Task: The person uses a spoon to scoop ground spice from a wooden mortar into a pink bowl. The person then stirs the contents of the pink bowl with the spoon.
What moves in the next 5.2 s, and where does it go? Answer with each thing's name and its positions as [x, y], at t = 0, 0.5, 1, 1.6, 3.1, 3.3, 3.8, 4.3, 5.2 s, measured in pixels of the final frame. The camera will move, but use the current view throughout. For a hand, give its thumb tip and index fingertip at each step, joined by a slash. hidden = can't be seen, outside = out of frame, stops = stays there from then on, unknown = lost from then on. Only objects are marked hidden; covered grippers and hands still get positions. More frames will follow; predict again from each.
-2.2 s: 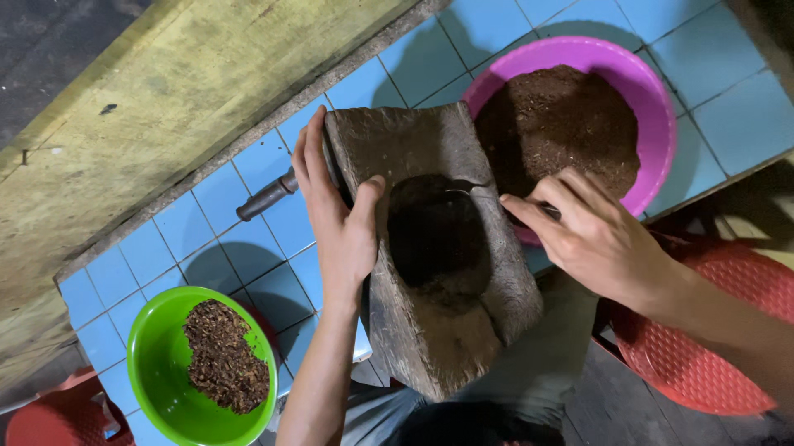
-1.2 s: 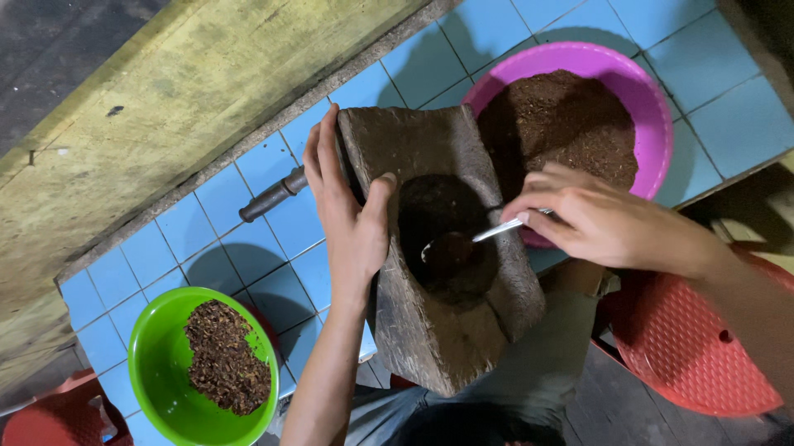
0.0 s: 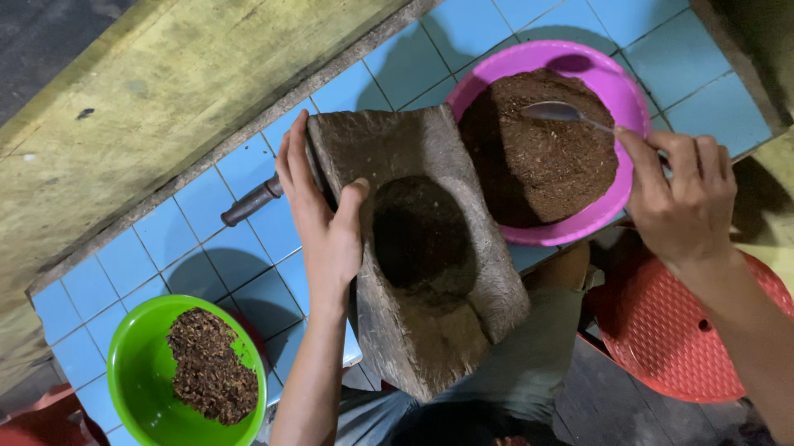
metal spoon with dark handle: [599, 125] [501, 246] [465, 271] [453, 249] [444, 214] [440, 203] [439, 216] [438, 182] [481, 230]
left hand: [358, 188]/[305, 116] [358, 190]/[302, 119] [356, 189]/[302, 117] [353, 189]/[300, 120] [353, 189]/[299, 119] [355, 188]/[301, 117] [356, 189]/[301, 119] [357, 186]/[304, 116] [377, 180]/[323, 105]
right hand: [623, 137]/[625, 126] [520, 276]/[519, 247] [497, 291]/[481, 269] [495, 256]/[463, 238] [484, 206]/[450, 204] [472, 189]/[446, 186] [479, 192]/[445, 193] [493, 172]/[450, 166] [542, 232]/[495, 223]

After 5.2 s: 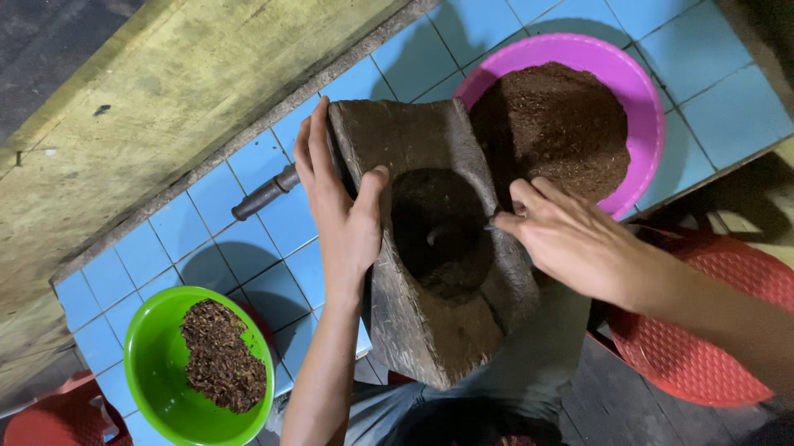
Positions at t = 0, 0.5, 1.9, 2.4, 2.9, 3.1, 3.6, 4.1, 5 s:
metal spoon with dark handle: [486, 227] [493, 239] [511, 229] [458, 262] [445, 252] [449, 225] [463, 228] [471, 209] [453, 250]
wooden block mortar: [433, 238] [434, 238] [421, 237] [410, 238] stops
left hand: [379, 175]/[326, 101] [384, 172]/[330, 101] [364, 182]/[313, 110] [353, 185]/[304, 116] [353, 188]/[302, 117] [351, 190]/[301, 119] [353, 185]/[302, 116] stops
right hand: [548, 229]/[501, 219] [509, 234]/[494, 236] [560, 250]/[535, 229] [489, 267]/[473, 259] [482, 261]/[457, 258] [503, 239]/[469, 216] [507, 230]/[486, 219] [520, 233]/[484, 205] [473, 252]/[460, 244]

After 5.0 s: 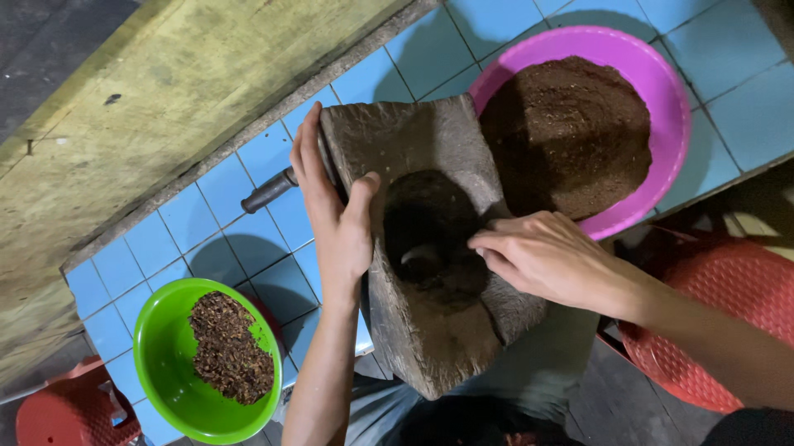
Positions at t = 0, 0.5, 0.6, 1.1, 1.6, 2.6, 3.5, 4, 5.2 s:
metal spoon with dark handle: [465, 249] [489, 238] [491, 234] [624, 147] [553, 205] [473, 239] [473, 262] [445, 193] [487, 224]
right hand: [486, 252]/[473, 243] [511, 235]/[493, 230] [513, 232]/[497, 230] [660, 144]/[656, 136] [589, 217]/[593, 220] [494, 255]/[485, 234] [473, 271]/[464, 255] [480, 191]/[448, 188] [509, 226]/[514, 224]

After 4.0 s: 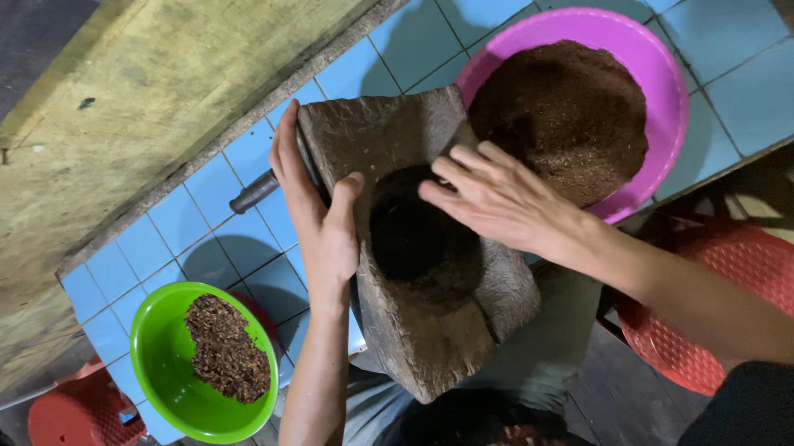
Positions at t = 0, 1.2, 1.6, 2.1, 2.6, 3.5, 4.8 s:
metal spoon with dark handle: [434, 188] [478, 220] [467, 224] [468, 233] [456, 248] [626, 118] [455, 209]
right hand: [471, 185]/[437, 183] [501, 221]/[506, 219] [489, 230]/[485, 221] [517, 248]/[481, 231] [464, 248]/[462, 239] [647, 122]/[656, 123] [486, 210]/[465, 202]

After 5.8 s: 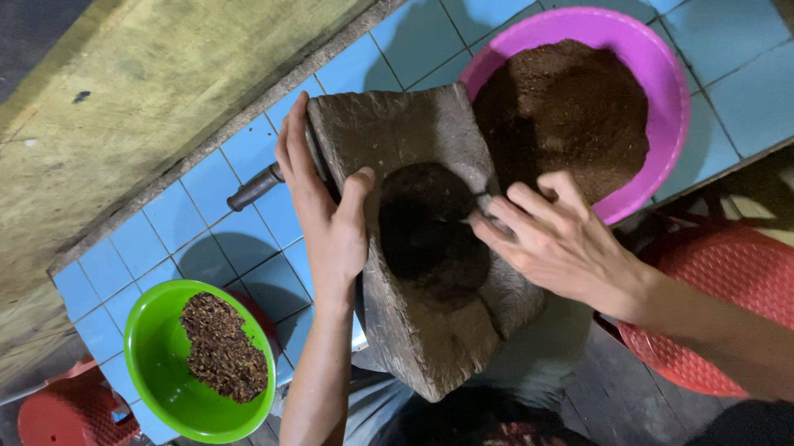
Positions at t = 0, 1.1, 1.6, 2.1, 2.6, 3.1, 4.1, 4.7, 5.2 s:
metal spoon with dark handle: [464, 222] [462, 195] [464, 240] [458, 254] [595, 143] [542, 191] [444, 237] [465, 233] [489, 230]
wooden block mortar: [424, 235] [419, 237] [419, 237] [409, 237] [412, 238] [413, 238] [403, 237] stops
left hand: [364, 176]/[305, 99] [357, 181]/[297, 104] [356, 182]/[298, 106] [344, 186]/[289, 110] [344, 190]/[285, 112] [345, 189]/[286, 112] [334, 194]/[277, 118] [337, 193]/[281, 115] [340, 190]/[284, 117]
right hand: [510, 215]/[479, 211] [507, 207]/[472, 187] [497, 247]/[473, 236] [479, 252]/[469, 245] [625, 144]/[629, 136] [574, 193]/[581, 195] [502, 237]/[465, 225] [516, 228]/[485, 217] [524, 232]/[512, 219]

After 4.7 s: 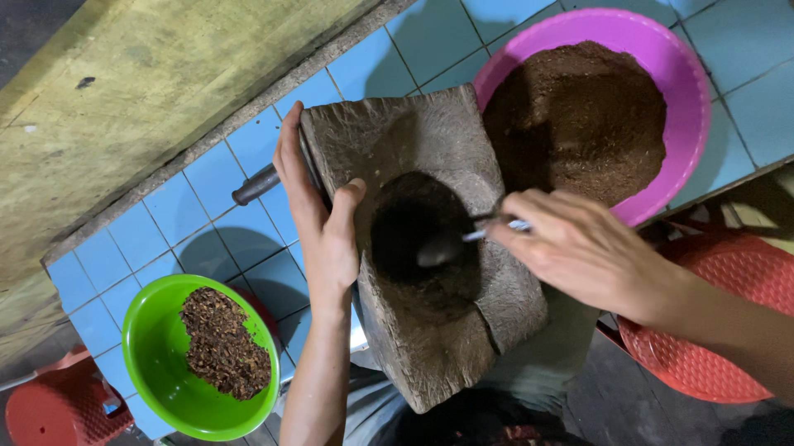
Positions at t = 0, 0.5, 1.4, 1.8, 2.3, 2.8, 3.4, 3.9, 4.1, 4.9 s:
metal spoon with dark handle: [478, 234] [504, 233] [515, 223] [479, 195] [467, 194] [470, 205] [471, 185] [465, 224] [468, 227] [487, 238]
left hand: [355, 191]/[299, 108] [358, 188]/[303, 110] [364, 187]/[306, 104] [368, 183]/[311, 101] [371, 183]/[314, 101] [363, 184]/[306, 106] [356, 189]/[297, 109] [363, 186]/[307, 105] stops
right hand: [530, 231]/[500, 220] [540, 236]/[529, 223] [577, 224]/[534, 212] [521, 178]/[497, 180] [516, 166]/[480, 173] [514, 191]/[482, 187] [506, 178]/[484, 170] [520, 224]/[479, 216] [523, 227]/[480, 222] [507, 237]/[493, 227]

